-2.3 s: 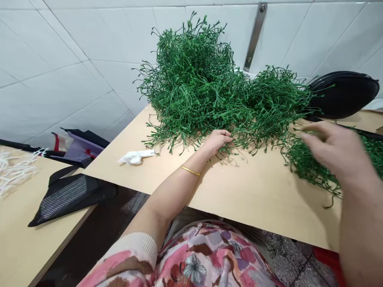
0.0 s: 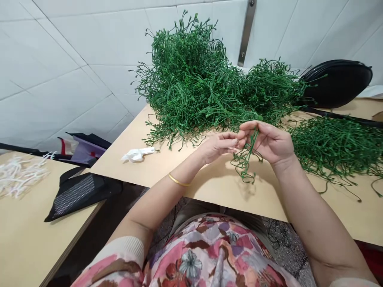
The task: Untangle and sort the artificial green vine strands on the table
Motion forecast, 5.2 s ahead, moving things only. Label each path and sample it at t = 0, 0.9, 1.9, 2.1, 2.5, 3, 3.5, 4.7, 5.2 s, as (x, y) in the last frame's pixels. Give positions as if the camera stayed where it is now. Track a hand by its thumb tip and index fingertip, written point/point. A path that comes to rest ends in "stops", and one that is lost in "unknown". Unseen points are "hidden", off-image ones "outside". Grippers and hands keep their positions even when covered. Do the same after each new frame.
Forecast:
green artificial vine sprig: (245, 158) (236, 145) (234, 149) (233, 150) (232, 150) (234, 158) (224, 160) stops
left hand: (240, 142)/(240, 139) (236, 136)/(236, 135) (239, 138)/(239, 138) (240, 138)/(237, 140) (237, 136)/(232, 138) stops
right hand: (259, 124)/(244, 128) (248, 128)/(246, 134) (242, 139)/(243, 136) (244, 136)/(245, 134) (234, 140)/(237, 141) (237, 148)/(234, 145) (233, 144)/(232, 150) (236, 149)/(232, 150) (235, 147)/(235, 154)

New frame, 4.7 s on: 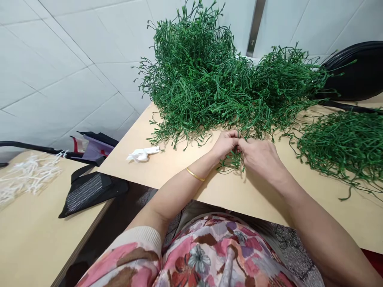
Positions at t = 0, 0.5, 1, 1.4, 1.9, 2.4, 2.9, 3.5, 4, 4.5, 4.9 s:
green artificial vine sprig: (232, 161) (233, 160) (234, 164) (242, 158) (241, 161) (252, 161) (250, 154) (246, 155) (257, 155) (256, 151) (251, 149)
left hand: (244, 144)/(240, 141) (249, 139)/(241, 140) (250, 144)/(241, 146) (248, 132)/(246, 140) (247, 135)/(236, 138) (247, 132)/(247, 138) (245, 133)/(238, 134) (245, 129)/(239, 134) (254, 143)/(248, 141) (251, 144)/(245, 147) (245, 137)/(240, 139)
right hand: (246, 148)/(241, 149) (244, 146)/(244, 154) (246, 155)/(245, 158) (248, 142)/(253, 152) (242, 147)/(242, 147) (244, 149)/(245, 158) (263, 130)/(257, 139) (246, 145)/(245, 151) (256, 138)/(258, 141) (257, 138)/(266, 148) (265, 136)/(262, 132)

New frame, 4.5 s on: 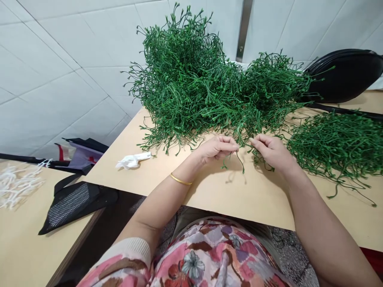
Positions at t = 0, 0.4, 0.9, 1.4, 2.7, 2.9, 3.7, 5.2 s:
green artificial vine sprig: (247, 155) (243, 152) (242, 154) (244, 156) (241, 149) (242, 150) (244, 150) (246, 145)
left hand: (241, 148)/(236, 150) (236, 140)/(231, 143) (241, 143)/(236, 145) (243, 151)/(241, 150) (241, 144)/(237, 151) (243, 147)/(238, 155) (243, 154)/(244, 154) (248, 142)/(241, 152)
right hand: (248, 141)/(256, 151) (254, 139)/(252, 135) (245, 144)/(240, 151) (242, 147)/(239, 150) (242, 154)/(241, 158) (243, 156)/(244, 163) (251, 147)/(249, 148) (246, 139)/(246, 149)

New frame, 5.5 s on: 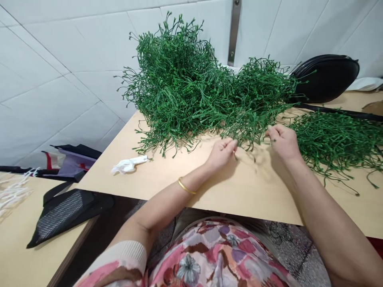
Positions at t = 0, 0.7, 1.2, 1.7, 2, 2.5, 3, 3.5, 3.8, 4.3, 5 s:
green artificial vine sprig: (245, 150) (234, 145) (235, 145) (239, 149) (235, 145) (243, 142) (313, 119) hidden hidden hidden hidden
green artificial vine sprig: hidden hidden hidden hidden hidden hidden hidden (241, 158) (235, 175) (238, 159) (249, 151)
left hand: (240, 140)/(234, 151) (234, 139)/(231, 145) (236, 141)/(234, 148) (240, 142)/(234, 150) (236, 149)/(231, 152) (242, 145)/(233, 150) (240, 145)/(239, 156) (228, 163)/(231, 165) (232, 152)/(234, 137) (231, 148)/(234, 140) (244, 152)/(247, 149)
right hand: (262, 127)/(260, 137) (251, 142)/(245, 145) (236, 141)/(239, 150) (236, 140)/(237, 147) (236, 143)/(241, 153) (252, 124)/(257, 136) (308, 115)/(306, 116) (249, 159)/(244, 159) (244, 184)/(243, 190) (241, 171)/(241, 161) (248, 141)/(245, 141)

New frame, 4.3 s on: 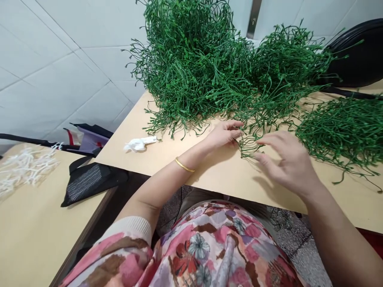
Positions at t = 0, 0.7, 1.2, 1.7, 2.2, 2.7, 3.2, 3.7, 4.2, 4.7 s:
green artificial vine sprig: (248, 146) (263, 137) (250, 128) (241, 134) (240, 134) (240, 135) (237, 140) (237, 138) (358, 98) hidden
green artificial vine sprig: hidden hidden hidden hidden hidden hidden hidden hidden (235, 134) (245, 127)
left hand: (242, 134)/(245, 126) (257, 137)/(261, 135) (247, 123)/(242, 124) (245, 121)/(239, 123) (242, 124)/(237, 123) (245, 126)/(239, 126) (245, 127)/(241, 128) (240, 126)/(236, 128) (241, 124)/(237, 126) (240, 126)/(232, 127)
right hand: (253, 156)/(253, 147) (264, 125)/(260, 126) (281, 113)/(274, 115) (252, 130)/(245, 127) (252, 129)/(245, 126) (252, 126)/(246, 129) (241, 131)/(242, 137) (235, 150)/(236, 158) (344, 100)/(342, 87) (257, 121)/(248, 117)

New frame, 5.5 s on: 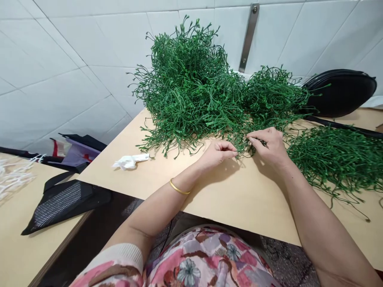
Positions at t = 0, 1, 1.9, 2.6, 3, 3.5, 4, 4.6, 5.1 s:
green artificial vine sprig: (245, 147) (243, 162) (245, 163) (242, 169) (251, 178) (334, 134) hidden hidden hidden
green artificial vine sprig: hidden hidden hidden hidden hidden (241, 153) (239, 157) (237, 160) (241, 166)
left hand: (240, 155)/(237, 156) (237, 163)/(237, 168) (239, 164)/(240, 168) (239, 167)/(240, 171) (243, 171)/(242, 175) (240, 157)/(239, 160) (239, 156)/(237, 153) (237, 162)/(239, 159) (239, 160)/(239, 159)
right hand: (251, 139)/(247, 139) (249, 163)/(247, 167) (248, 167)/(250, 173) (243, 172)/(247, 179) (247, 181)/(255, 193) (324, 135)/(328, 135) (245, 152)/(241, 152) (237, 156)/(240, 160) (236, 160)/(243, 160)

